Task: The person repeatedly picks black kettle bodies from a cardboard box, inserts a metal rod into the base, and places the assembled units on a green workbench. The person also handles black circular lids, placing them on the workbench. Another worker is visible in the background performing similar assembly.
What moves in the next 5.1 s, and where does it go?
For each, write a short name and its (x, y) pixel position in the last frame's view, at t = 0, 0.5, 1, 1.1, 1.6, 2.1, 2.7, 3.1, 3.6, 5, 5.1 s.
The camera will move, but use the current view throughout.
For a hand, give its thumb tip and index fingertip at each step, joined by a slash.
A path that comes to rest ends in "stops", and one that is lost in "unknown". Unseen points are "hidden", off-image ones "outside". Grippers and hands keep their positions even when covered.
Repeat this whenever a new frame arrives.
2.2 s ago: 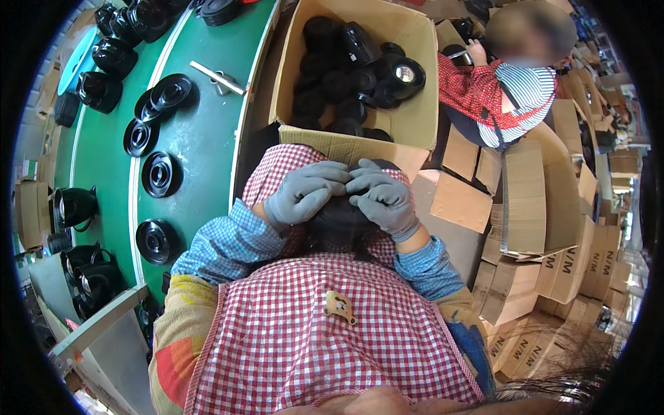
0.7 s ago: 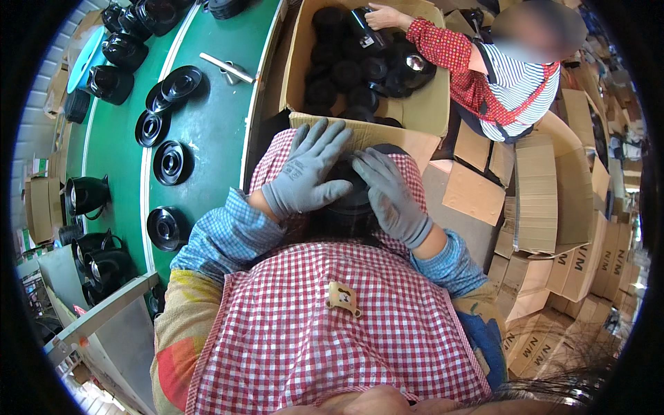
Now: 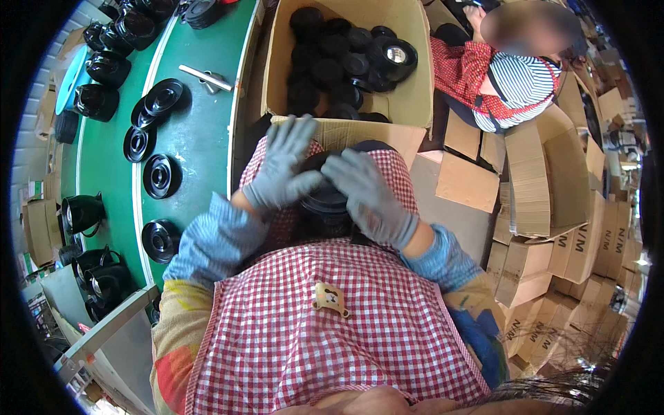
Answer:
black kettle body: (327, 220) (326, 217) (332, 215) (310, 218) (317, 213) (324, 208) (334, 205) (305, 181) (302, 192) (343, 216) (343, 216)
black round base lid: (326, 187) (329, 181) (335, 186) (320, 190) (322, 185) (324, 181) (337, 176) (270, 160) hidden (342, 187) (342, 187)
metal T-handle wrench: (207, 79) (207, 79) (207, 79) (207, 79) (207, 79) (207, 79) (207, 79) (207, 79) (207, 79) (310, 106) (320, 118)
left hand: (323, 182)/(313, 123) (334, 194)/(329, 134) (335, 161)/(335, 149) (346, 137)/(340, 136) (364, 153)/(365, 143) (359, 154)/(366, 156) (334, 152)/(334, 131) (274, 191)/(265, 148) (231, 184)/(258, 167) (274, 108)/(267, 97) (286, 121)/(279, 108)
right hand: (339, 201)/(328, 171) (344, 190)/(334, 159) (344, 214)/(327, 152) (316, 241)/(285, 185) (310, 228)/(283, 193) (342, 214)/(314, 178) (404, 129)/(405, 104) (390, 198)/(398, 150) (337, 265)/(409, 184) (344, 124)/(333, 78) (350, 131)/(336, 89)

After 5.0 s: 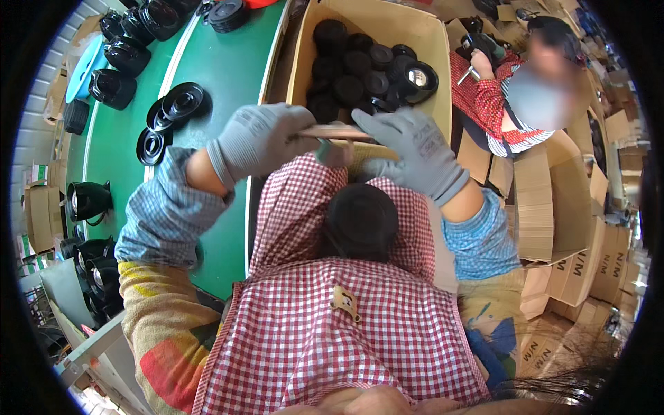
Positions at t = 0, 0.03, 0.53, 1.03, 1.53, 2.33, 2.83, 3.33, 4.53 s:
black round base lid: (362, 213) (362, 213) (362, 213) (362, 213) (362, 213) (348, 204) (369, 195) (371, 218) (362, 210)
metal T-handle wrench: (334, 136) (344, 150) (371, 204) (367, 210) (374, 209) (365, 196) (376, 195) (359, 199) (345, 195)
left hand: (299, 137)/(292, 124) (312, 152)/(304, 136) (351, 207)/(352, 189) (359, 198)/(354, 195) (347, 130)/(351, 118) (402, 264)/(398, 255) (349, 230)/(359, 217) (357, 232)/(359, 203) (364, 215)/(342, 204)
right hand: (369, 160)/(362, 113) (374, 167)/(363, 123) (391, 220)/(382, 188) (383, 224)/(369, 189) (387, 194)/(349, 149) (362, 174)/(352, 188) (384, 210)/(375, 184) (371, 212)/(357, 183) (369, 215)/(356, 186)

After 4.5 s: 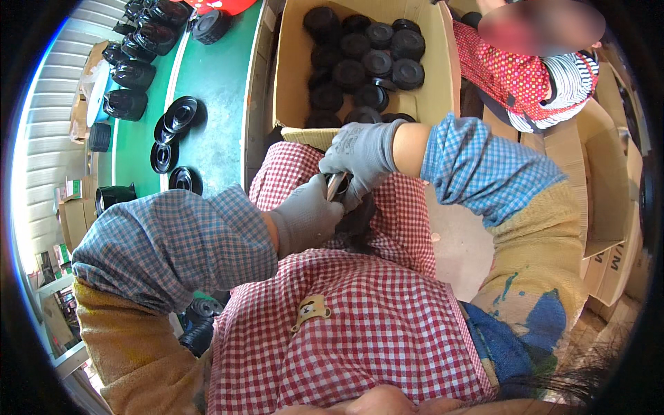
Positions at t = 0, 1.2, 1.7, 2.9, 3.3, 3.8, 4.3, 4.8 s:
black kettle body: (355, 223) (339, 220) (322, 190) (152, 83) stops
black round base lid: (350, 200) (341, 184) (321, 137) hidden hidden hidden hidden hidden
metal T-handle wrench: (336, 186) (433, 157) (426, 196) (215, 142) stops
black kettle body: (114, 197) (114, 197) (114, 197) (114, 197) (113, 202) (117, 174) (330, 230) (343, 222)
left hand: (342, 207)/(325, 195) (296, 264)/(302, 259) (285, 229)/(290, 212) (147, 98)/(142, 104) (121, 201)/(109, 196) (142, 194)/(128, 186) (342, 269)/(339, 260) (368, 262)/(371, 249)
right hand: (352, 206)/(341, 175) (424, 157)/(426, 150) (430, 180)/(429, 180) (282, 134)/(283, 115) (406, 142)/(411, 126) (293, 160)/(286, 124) (360, 203)/(350, 173) (358, 193)/(340, 182)

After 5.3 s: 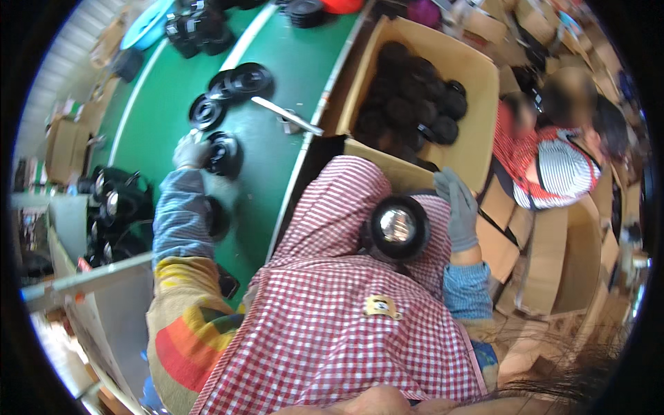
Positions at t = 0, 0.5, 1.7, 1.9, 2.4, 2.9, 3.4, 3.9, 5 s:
black kettle body: (397, 228) (397, 228) (389, 243) (389, 243) (386, 245) (392, 244) (394, 249) (390, 244) (391, 249)
black round base lid: (219, 155) (303, 141) (395, 224) (396, 224) (393, 224) (399, 219) (398, 218) (406, 215) (403, 225)
left hand: (207, 141)/(200, 137) (273, 140)/(276, 107) (384, 212)/(396, 212) (385, 212)/(398, 212) (387, 213)/(398, 213) (393, 228)/(401, 214) (382, 249)/(403, 216) (405, 218)/(409, 210) (402, 219)/(410, 217)
right hand: (454, 183)/(443, 170) (439, 188)/(427, 154) (406, 253)/(407, 230) (408, 252)/(410, 229) (403, 250)/(407, 235) (412, 219)/(406, 197) (415, 229)/(416, 197) (418, 237)/(415, 200) (412, 245)/(412, 214)

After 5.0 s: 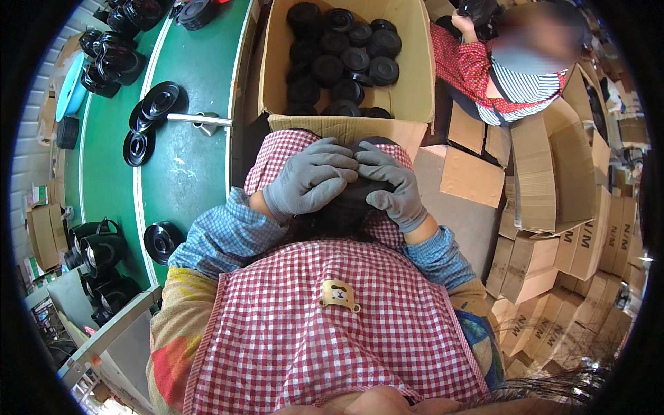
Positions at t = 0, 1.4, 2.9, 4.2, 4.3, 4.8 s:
metal T-handle wrench: (201, 120) (201, 120) (201, 120) (209, 112) (235, 88) (363, 139)
black kettle body: (342, 218) (339, 214) (311, 211) (350, 195) stops
black round base lid: (351, 187) (351, 180) (333, 169) (348, 171) stops
left hand: (342, 182)/(353, 177) (322, 171)/(315, 115) (365, 134)/(359, 131) (188, 125)/(187, 122) (207, 117)/(203, 115) (330, 148)/(341, 129)
right hand: (367, 206)/(359, 171) (342, 204)/(332, 172) (321, 239)/(284, 175) (367, 132)/(361, 97) (347, 124)/(341, 76) (385, 162)/(373, 131)

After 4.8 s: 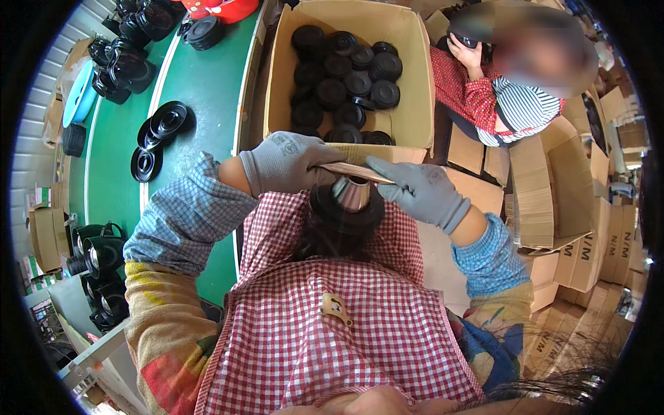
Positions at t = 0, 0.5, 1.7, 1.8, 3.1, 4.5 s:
metal T-handle wrench: (354, 175) (356, 180) (365, 194) (368, 197) (361, 196) (326, 125)
black kettle body: (342, 230) (342, 230) (342, 230) (342, 230) (342, 230) (134, 148)
black round base lid: (347, 204) (347, 204) (346, 187) (348, 188) (346, 203) hidden
left hand: (328, 178)/(339, 159) (340, 167)/(337, 168) (335, 231)/(324, 229) (331, 224)/(322, 226) (340, 174)/(349, 163) (154, 175)/(153, 174)
right hand: (380, 191)/(370, 160) (371, 192)/(360, 143) (365, 193)/(369, 176) (364, 198)/(370, 176) (358, 194)/(357, 174) (329, 160)/(316, 135)

